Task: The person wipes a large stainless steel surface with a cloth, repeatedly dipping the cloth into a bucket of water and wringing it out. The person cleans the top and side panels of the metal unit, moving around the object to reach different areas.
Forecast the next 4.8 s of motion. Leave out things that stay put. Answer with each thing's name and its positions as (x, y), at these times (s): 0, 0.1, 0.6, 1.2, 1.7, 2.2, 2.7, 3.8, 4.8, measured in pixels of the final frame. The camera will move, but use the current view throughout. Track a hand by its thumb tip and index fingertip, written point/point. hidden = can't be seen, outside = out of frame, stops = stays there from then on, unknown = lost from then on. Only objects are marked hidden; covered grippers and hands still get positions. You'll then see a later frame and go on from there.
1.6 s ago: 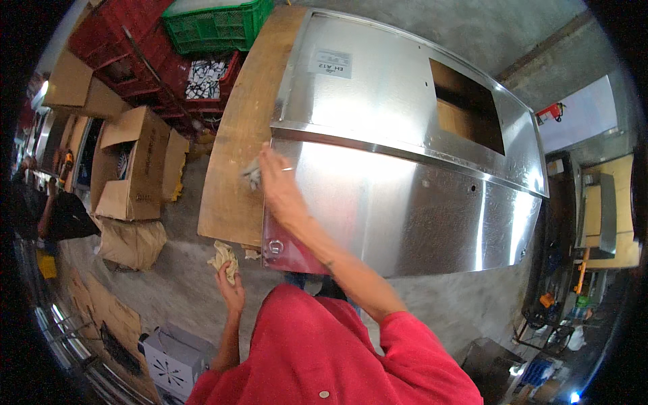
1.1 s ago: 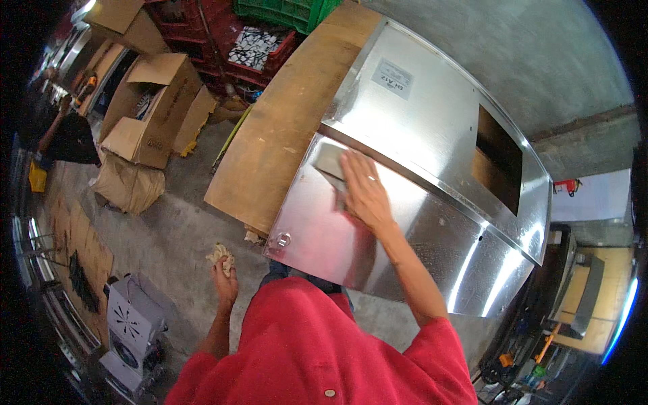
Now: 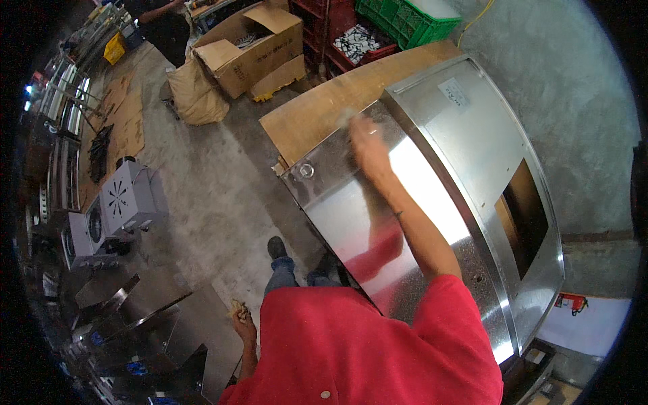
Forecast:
tan chamois cloth: (239, 309) (241, 314) (227, 291) (227, 297) (225, 256) (210, 251) (209, 264) (217, 282) (330, 378)
small grey rag: (349, 122) (327, 137) (359, 113) (385, 157) (461, 291) (324, 182) (336, 214) (306, 173) (325, 204)
left hand: (247, 310)/(241, 306) (245, 313)/(238, 310) (235, 297)/(227, 290) (231, 297)/(224, 293) (228, 265)/(226, 255) (211, 261)/(212, 252) (211, 270)/(211, 262) (220, 287)/(217, 280) (329, 373)/(323, 371)
right hand: (359, 141)/(356, 123) (347, 151)/(337, 134) (361, 130)/(359, 109) (377, 184)/(389, 160) (447, 293)/(469, 290) (319, 214)/(319, 187) (330, 240)/(334, 218) (295, 184)/(284, 167) (338, 223)/(328, 211)

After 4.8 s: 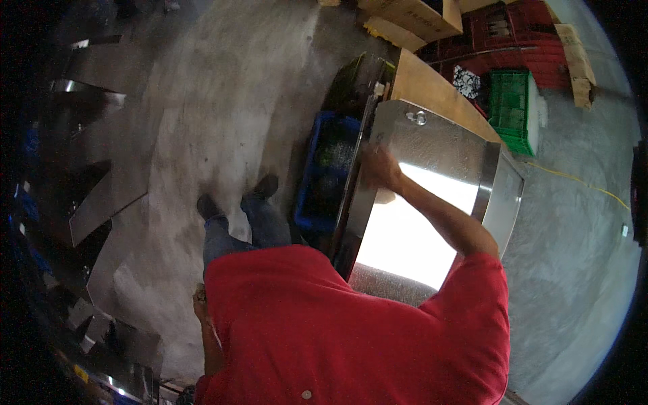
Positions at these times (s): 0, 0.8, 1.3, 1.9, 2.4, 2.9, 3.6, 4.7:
tan chamois cloth: (200, 294) (176, 275) (176, 270) (176, 192) (201, 73) outside (306, 7) (447, 93)
small grey rag: (373, 150) (337, 326) (360, 212) (357, 104) (361, 136) hidden hidden (510, 195)
left hand: (204, 288)/(199, 281) (179, 284)/(176, 276) (179, 274)/(176, 267) (177, 204)/(174, 194) (194, 118)/(198, 122) outside (302, 8)/(307, 8) (442, 97)/(445, 94)
right hand: (366, 173)/(365, 156) (320, 335)/(316, 321) (350, 234)/(355, 214) (363, 110)/(364, 110) (371, 138)/(374, 142) (429, 162)/(438, 160) (443, 161)/(456, 159) (504, 193)/(511, 195)

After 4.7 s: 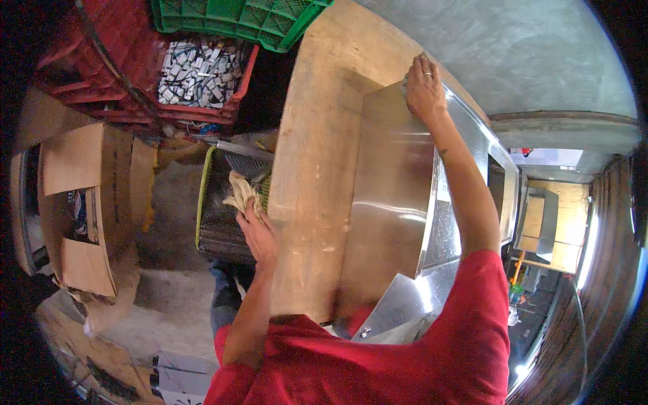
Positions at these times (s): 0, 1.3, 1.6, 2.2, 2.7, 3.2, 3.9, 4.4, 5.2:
tan chamois cloth: (244, 193) (248, 196) (244, 194) (183, 262) (194, 334) (273, 316) (346, 320) (394, 317) (501, 270)
small grey rag: (413, 75) (368, 125) (344, 281) (383, 164) (334, 343) (330, 360) (431, 310) (471, 236) (475, 207)
left hand: (260, 210)/(248, 198) (266, 212)/(256, 200) (260, 208)/(249, 195) (194, 282)/(187, 268) (201, 336)/(188, 326) (280, 323)/(268, 310) (364, 298)/(351, 293) (400, 312)/(389, 313) (505, 272)/(496, 270)
right hand: (410, 90)/(412, 68) (362, 155)/(366, 132) (346, 302)/(344, 283) (369, 207)/(373, 180) (334, 353)/(336, 346) (337, 356)/(331, 358) (440, 307)/(436, 306) (486, 234)/(481, 234) (503, 267)/(502, 260)

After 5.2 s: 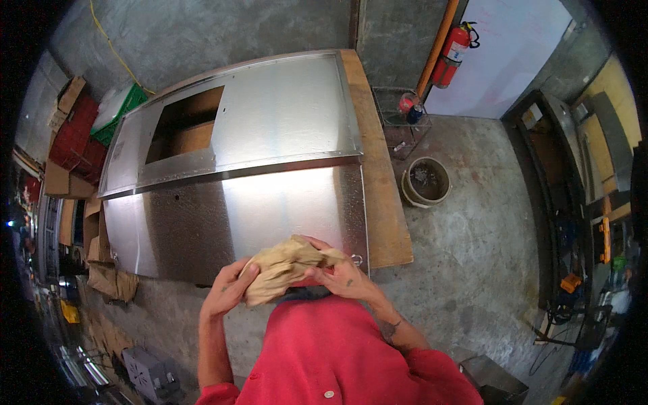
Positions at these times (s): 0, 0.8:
tan chamois cloth: (287, 266) (228, 256)
left hand: (253, 264)/(262, 265) (190, 245)/(189, 228)

